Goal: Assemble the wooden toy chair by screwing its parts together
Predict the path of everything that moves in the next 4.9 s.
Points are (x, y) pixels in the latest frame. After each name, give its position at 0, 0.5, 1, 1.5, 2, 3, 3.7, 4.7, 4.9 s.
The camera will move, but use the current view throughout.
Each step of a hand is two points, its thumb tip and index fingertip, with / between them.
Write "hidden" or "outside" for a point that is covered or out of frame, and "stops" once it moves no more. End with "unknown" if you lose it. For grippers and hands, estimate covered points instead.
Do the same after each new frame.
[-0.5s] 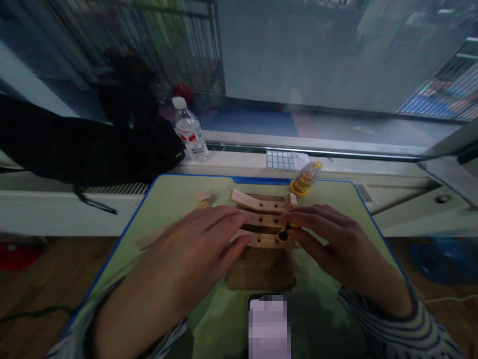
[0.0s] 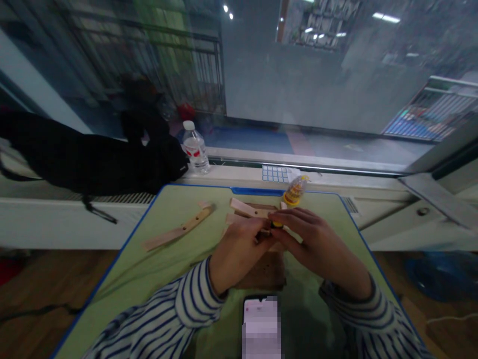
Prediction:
left hand: (275, 235)/(274, 234) (280, 237)/(285, 236) (281, 239)/(282, 233) (281, 241)/(282, 238) (282, 241)/(285, 237) (281, 242)/(286, 238) (280, 242)/(278, 241) (280, 242)/(281, 240) (279, 243)/(285, 238)
right hand: (277, 234)/(267, 223) (280, 233)/(273, 228) (277, 235)/(273, 226) (281, 237)/(268, 225) (278, 241)/(274, 233) (279, 242)/(270, 230) (280, 241)/(270, 221) (282, 239)/(273, 230) (281, 238)/(273, 227)

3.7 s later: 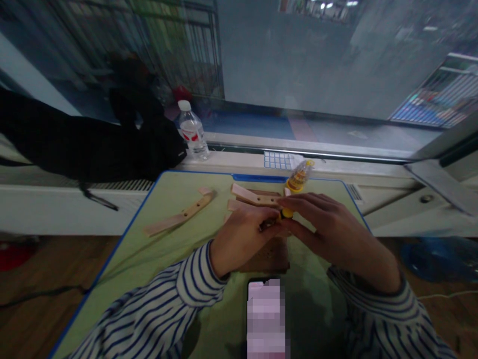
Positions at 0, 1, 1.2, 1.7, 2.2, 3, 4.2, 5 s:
right hand: (285, 226)/(275, 206) (287, 224)/(277, 215) (286, 223)/(277, 212) (284, 225)/(276, 209) (287, 224)/(275, 213) (284, 225)/(275, 211) (285, 225)/(274, 213) (284, 227)/(272, 213)

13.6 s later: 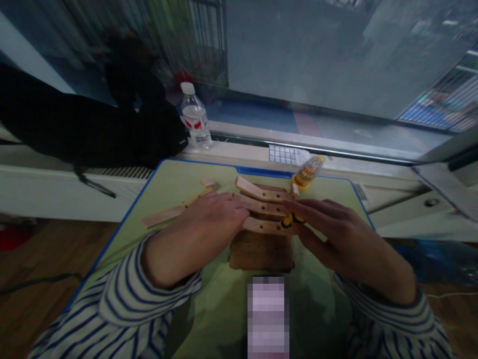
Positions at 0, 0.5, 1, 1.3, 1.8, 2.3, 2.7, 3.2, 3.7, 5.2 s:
left hand: (246, 223)/(250, 224) (244, 222)/(244, 227) (245, 223)/(247, 226) (247, 222)/(252, 222) (246, 222)/(246, 226) (244, 222)/(246, 227) (276, 228)/(281, 215) (295, 225)/(289, 223) (295, 225)/(286, 225) (295, 226)/(291, 225)
right hand: (298, 230)/(282, 204) (294, 229)/(281, 209) (293, 228)/(286, 210) (294, 230)/(280, 210) (300, 228)/(282, 202) (295, 225)/(286, 209) (295, 224)/(283, 203) (304, 223)/(289, 199) (304, 222)/(288, 205) (300, 226)/(286, 211)

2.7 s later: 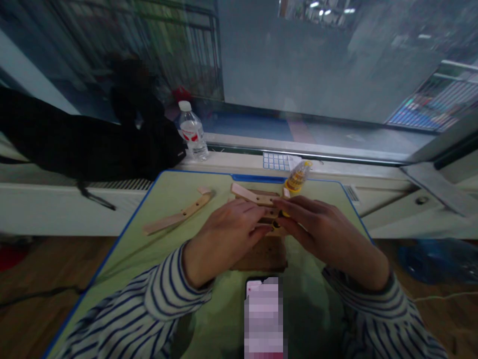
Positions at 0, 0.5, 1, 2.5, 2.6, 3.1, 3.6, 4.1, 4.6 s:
left hand: (267, 229)/(271, 216) (285, 225)/(280, 224) (285, 225)/(277, 226) (284, 226)/(281, 226) (284, 226)/(283, 225) (284, 226)/(288, 227) (286, 228)/(285, 226) (283, 226)/(288, 227) (286, 229)/(285, 227)
right hand: (282, 223)/(272, 205) (290, 222)/(277, 201) (290, 221)/(276, 207) (286, 225)/(274, 212) (286, 224)/(274, 211) (283, 225)/(279, 213) (286, 226)/(275, 208) (284, 225)/(278, 217) (280, 226)/(278, 213)

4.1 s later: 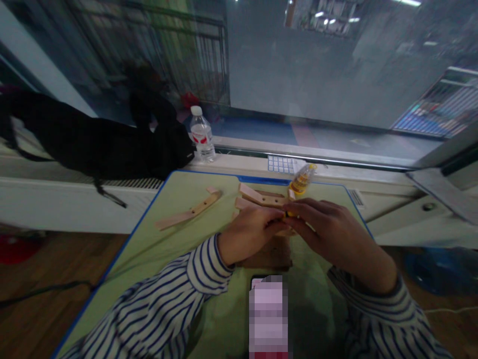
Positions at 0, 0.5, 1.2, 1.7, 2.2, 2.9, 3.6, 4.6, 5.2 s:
left hand: (289, 224)/(293, 226) (292, 227)/(291, 226) (290, 224)/(292, 224) (289, 227)/(292, 221) (288, 226)/(289, 219) (285, 225)/(292, 222) (287, 226)/(283, 224) (289, 229)/(287, 224) (288, 229)/(289, 224)
right hand: (290, 223)/(284, 215) (287, 224)/(285, 212) (290, 222)/(283, 210) (287, 223)/(288, 212) (294, 220)/(280, 206) (289, 220)/(284, 212) (291, 223)/(277, 207) (291, 223)/(284, 212) (293, 222)/(283, 212)

